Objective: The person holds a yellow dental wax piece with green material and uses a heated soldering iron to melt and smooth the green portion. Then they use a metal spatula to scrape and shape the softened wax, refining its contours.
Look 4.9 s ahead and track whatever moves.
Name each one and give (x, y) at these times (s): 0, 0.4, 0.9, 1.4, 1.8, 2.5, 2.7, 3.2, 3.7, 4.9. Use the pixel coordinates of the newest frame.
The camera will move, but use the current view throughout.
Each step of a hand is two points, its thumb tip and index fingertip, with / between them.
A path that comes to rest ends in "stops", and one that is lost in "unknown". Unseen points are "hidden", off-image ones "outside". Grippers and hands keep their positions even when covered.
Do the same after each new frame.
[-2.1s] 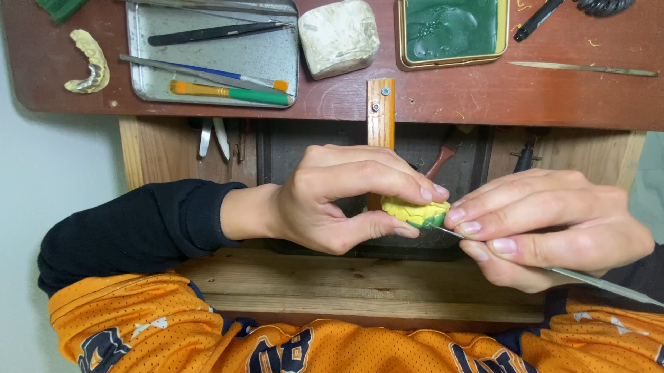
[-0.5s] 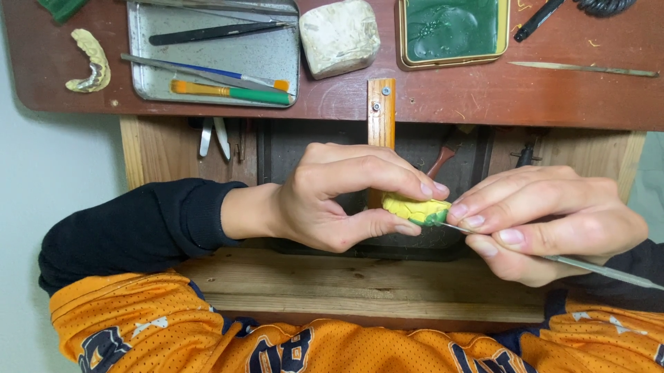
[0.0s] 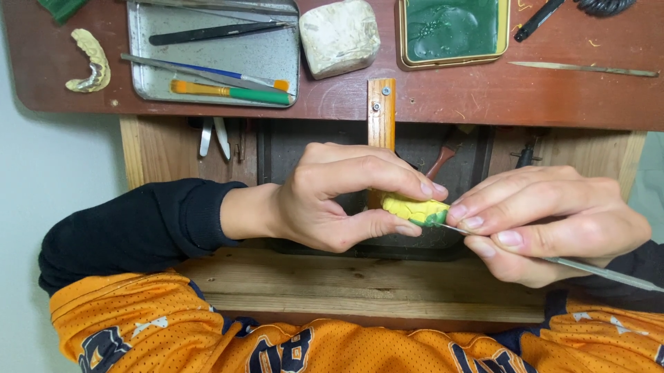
yellow dental model with green wax: (416, 209) (415, 207) (417, 211) (418, 211) (428, 205) (422, 218) (423, 222) (423, 225) (424, 213) (428, 214)
metal wax spatula: (558, 260) (557, 260) (559, 258) (561, 253) (563, 238) (563, 250) (563, 248) (561, 252) (565, 268) (561, 267)
left hand: (418, 232)/(428, 194) (418, 231)/(427, 192) (419, 233)/(428, 194) (418, 232)/(427, 195) (420, 223)/(435, 204) (418, 241)/(415, 210) (417, 241)/(418, 215) (416, 241)/(422, 220) (415, 237)/(408, 215) (414, 240)/(399, 220)
right hand: (464, 243)/(500, 242) (463, 242)/(499, 241) (468, 245)/(500, 239) (476, 240)/(509, 232) (482, 231)/(518, 218) (484, 247)/(518, 239) (482, 252)/(511, 241) (474, 256)/(504, 245) (495, 254)/(523, 251) (481, 257)/(514, 249)

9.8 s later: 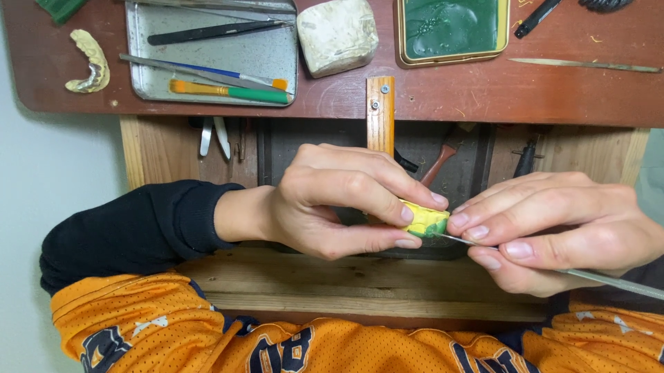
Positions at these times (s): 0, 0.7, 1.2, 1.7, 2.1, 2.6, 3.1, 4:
left hand: (417, 245)/(408, 220) (416, 246)/(410, 221) (414, 247)/(402, 224) (414, 247)/(397, 221) (413, 246)/(395, 220) (414, 246)/(401, 220) (416, 244)/(406, 219) (412, 247)/(394, 223)

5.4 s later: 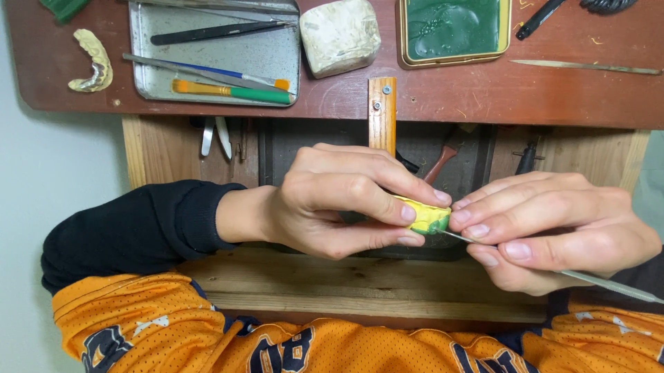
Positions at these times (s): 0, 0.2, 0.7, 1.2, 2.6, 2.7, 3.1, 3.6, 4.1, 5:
metal wax spatula: (557, 269) (555, 272) (558, 268) (557, 270) (554, 270) (554, 269) (553, 267) (553, 267) (556, 268) (561, 251)
left hand: (421, 245)/(412, 219) (419, 245)/(409, 220) (418, 247)/(405, 223) (421, 246)/(412, 221) (416, 247)/(396, 223) (416, 247)/(396, 223) (417, 245)/(398, 221) (417, 244)/(399, 222) (418, 246)/(409, 222) (420, 244)/(413, 224)

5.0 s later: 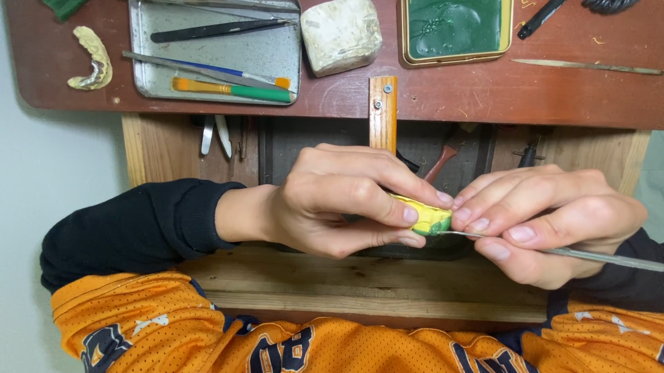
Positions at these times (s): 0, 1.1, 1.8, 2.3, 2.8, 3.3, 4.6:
metal wax spatula: (560, 251) (563, 252) (561, 260) (561, 263) (558, 262) (557, 261) (558, 270)
right hand: (479, 249)/(512, 240) (482, 249)/(514, 242) (478, 250)/(511, 245) (476, 251)/(505, 247) (468, 251)/(504, 247) (466, 248)/(503, 244) (463, 250)/(500, 254)

